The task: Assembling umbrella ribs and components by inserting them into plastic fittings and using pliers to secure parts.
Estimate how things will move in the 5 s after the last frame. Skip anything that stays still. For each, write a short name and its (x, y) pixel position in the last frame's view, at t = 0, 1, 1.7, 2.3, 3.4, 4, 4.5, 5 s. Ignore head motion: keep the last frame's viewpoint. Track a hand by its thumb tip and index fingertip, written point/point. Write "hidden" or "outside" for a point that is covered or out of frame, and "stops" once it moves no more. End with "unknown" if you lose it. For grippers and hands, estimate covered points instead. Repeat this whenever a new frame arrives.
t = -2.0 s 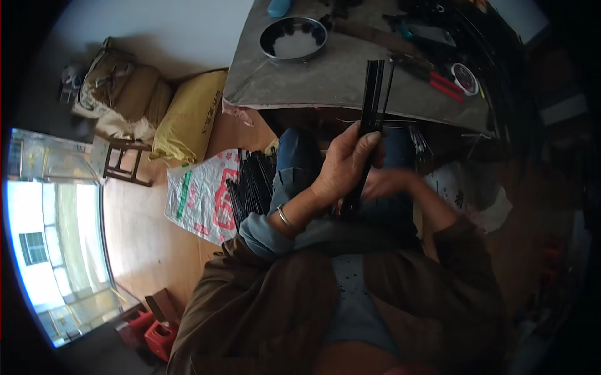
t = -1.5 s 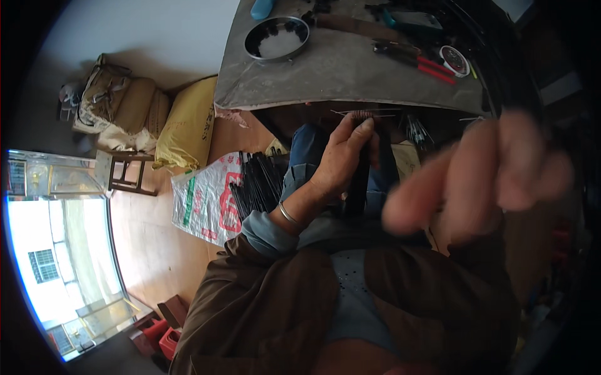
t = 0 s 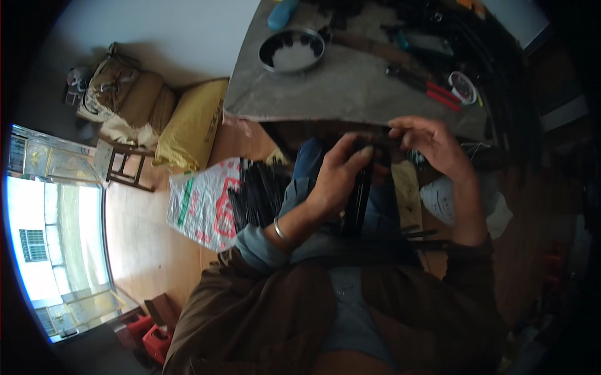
bundle of black umbrella ribs: (360, 187) (389, 165) (389, 169) (385, 170) (347, 192) (355, 189) stops
black plastic tube fitting: hidden hidden (374, 16) hidden (318, 117) (329, 114) stops
left hand: (370, 150)/(374, 139) (390, 9)/(387, 6) (386, 23)/(379, 16) (390, 24)/(387, 17) (328, 120)/(336, 119) (344, 117)/(352, 118) stops
right hand: (405, 136)/(396, 129) (384, 159)/(375, 151) (384, 162)/(374, 153) (382, 158)/(370, 152) (345, 158)/(338, 156) (357, 158)/(348, 158) stops

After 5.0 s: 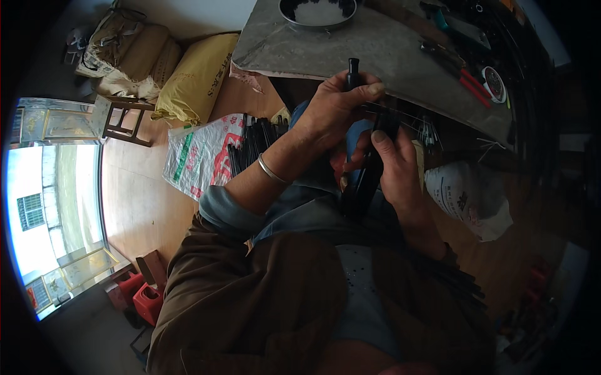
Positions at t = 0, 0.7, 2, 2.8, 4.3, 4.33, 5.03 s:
bundle of black umbrella ribs: (372, 164) (367, 168) (367, 170) (370, 185) (367, 168) stops
black plastic tube fitting: (353, 76) (347, 72) (343, 102) (354, 112) (378, 79) (378, 79) (376, 87)
left hand: (374, 85)/(377, 85) (370, 80)/(374, 87) (365, 114)/(364, 104) (374, 131)/(374, 121) (382, 74)/(393, 78) (381, 73)/(393, 77) (376, 79)/(392, 83)
right hand: (378, 130)/(369, 126) (372, 131)/(366, 128) (367, 134)/(357, 138) (362, 149)/(357, 158) (370, 131)/(366, 126) stops

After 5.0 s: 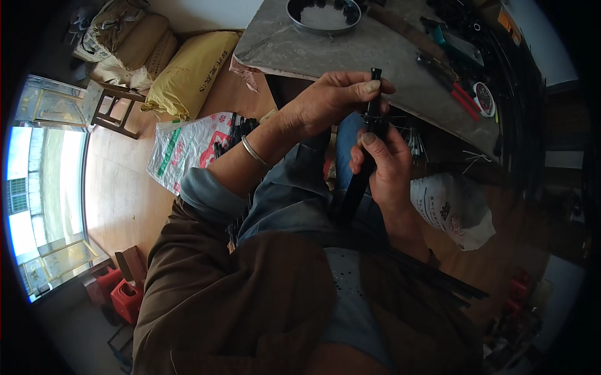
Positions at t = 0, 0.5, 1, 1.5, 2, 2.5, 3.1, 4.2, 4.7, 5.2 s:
bundle of black umbrella ribs: (361, 173) (363, 168) (365, 170) (366, 175) (374, 167) (353, 147) (348, 148) (346, 150) (346, 155) (350, 152)
black plastic tube fitting: (375, 92) (377, 89) (372, 92) (379, 97) (399, 93) (385, 71) (376, 72) (375, 73) (367, 80) (375, 82)
left hand: (377, 84)/(390, 90) (365, 91)/(370, 97) (371, 130)/(372, 112) (370, 131)/(377, 114) (367, 132)/(374, 92) (381, 99)/(378, 81) (369, 103)/(368, 87) (374, 101)/(375, 96) (367, 107)/(370, 103) (368, 98)/(382, 106)
right hand: (369, 134)/(363, 132) (370, 130)/(365, 129) (360, 141)/(358, 139) (370, 142)/(354, 133) (385, 126)/(375, 120) (370, 101)/(372, 88) (369, 114)/(363, 116) (360, 117)/(361, 129) (354, 122)/(354, 127) (360, 127)/(361, 100)

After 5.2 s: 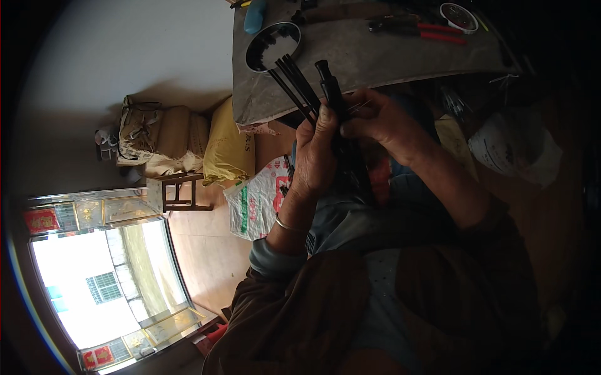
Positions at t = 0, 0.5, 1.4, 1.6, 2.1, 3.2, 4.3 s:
bundle of black umbrella ribs: (346, 155) (349, 148) (351, 148) (353, 146) (352, 148) (346, 143) (351, 142)
black plastic tube fitting: (330, 84) (329, 76) (330, 75) (335, 74) (337, 72) (325, 74) (341, 70)
red-handled pliers: (418, 30) (418, 30) (418, 30) (418, 30) (418, 30) (412, 21) (412, 140)
left hand: (324, 105)/(349, 100) (327, 97)/(353, 97) (328, 92)/(347, 91) (331, 92)/(350, 91) (332, 91)/(352, 92) (324, 91)/(347, 101) (339, 90)/(352, 103)
right hand: (341, 129)/(337, 104) (339, 119)/(340, 101) (366, 93)/(364, 95) (368, 82)/(368, 84) (369, 88)/(373, 91) (423, 32)/(429, 31) (429, 167)/(427, 163)

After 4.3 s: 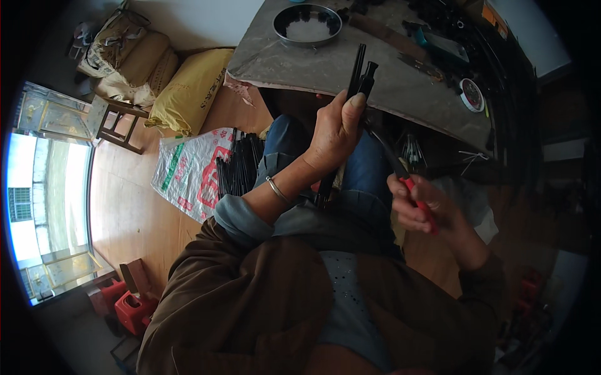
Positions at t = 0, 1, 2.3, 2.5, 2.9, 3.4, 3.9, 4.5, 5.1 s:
bundle of black umbrella ribs: (339, 145) (329, 152) (334, 148) (329, 148) (328, 146) (329, 145) (331, 145) (329, 145) (342, 148)
black plastic tube fitting: (367, 81) (354, 83) (361, 81) (349, 78) (349, 77) (347, 76) (348, 77) (347, 78) (362, 94)
red-handled pliers: (397, 169) (393, 155) (401, 145) (397, 147) (405, 130) (389, 152) (368, 154) (374, 162) (387, 179)
left hand: (358, 96)/(356, 112) (343, 97)/(355, 117) (350, 93)/(362, 115) (340, 88)/(357, 112) (353, 94)/(357, 109) (358, 96)/(356, 106) (356, 92)/(354, 110) (355, 92)/(356, 104) (350, 98)/(364, 121)
right hand: (403, 197)/(398, 193) (398, 181)/(394, 160) (411, 169)/(421, 167) (412, 166)/(420, 154) (427, 148)/(431, 127) (387, 169)/(398, 140) (356, 166)/(379, 148) (371, 181)/(373, 172) (390, 204)/(378, 200)

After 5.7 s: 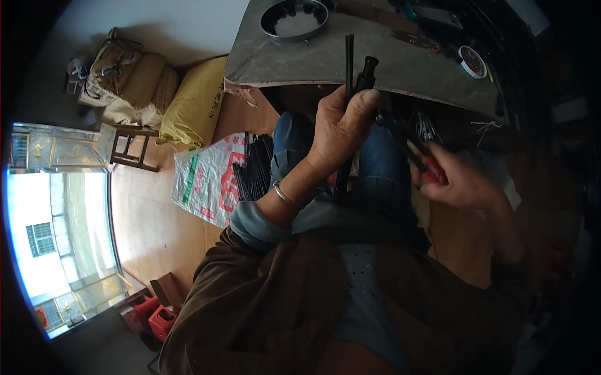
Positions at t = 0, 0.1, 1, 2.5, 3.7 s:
bundle of black umbrella ribs: (349, 145) (343, 143) (335, 134) (333, 120) (349, 120)
black plastic tube fitting: (366, 77) (356, 73) (350, 68) (334, 57) (353, 61)
red-handled pliers: (415, 152) (413, 137) (399, 151) (442, 86) (467, 38)
left hand: (370, 92)/(375, 105) (357, 86)/(371, 106) (341, 74)/(360, 100) (328, 63)/(352, 84) (347, 66)/(368, 91)
right hand: (423, 180)/(416, 163) (426, 159)/(421, 146) (415, 183)/(403, 171) (442, 96)/(449, 89) (472, 50)/(477, 50)

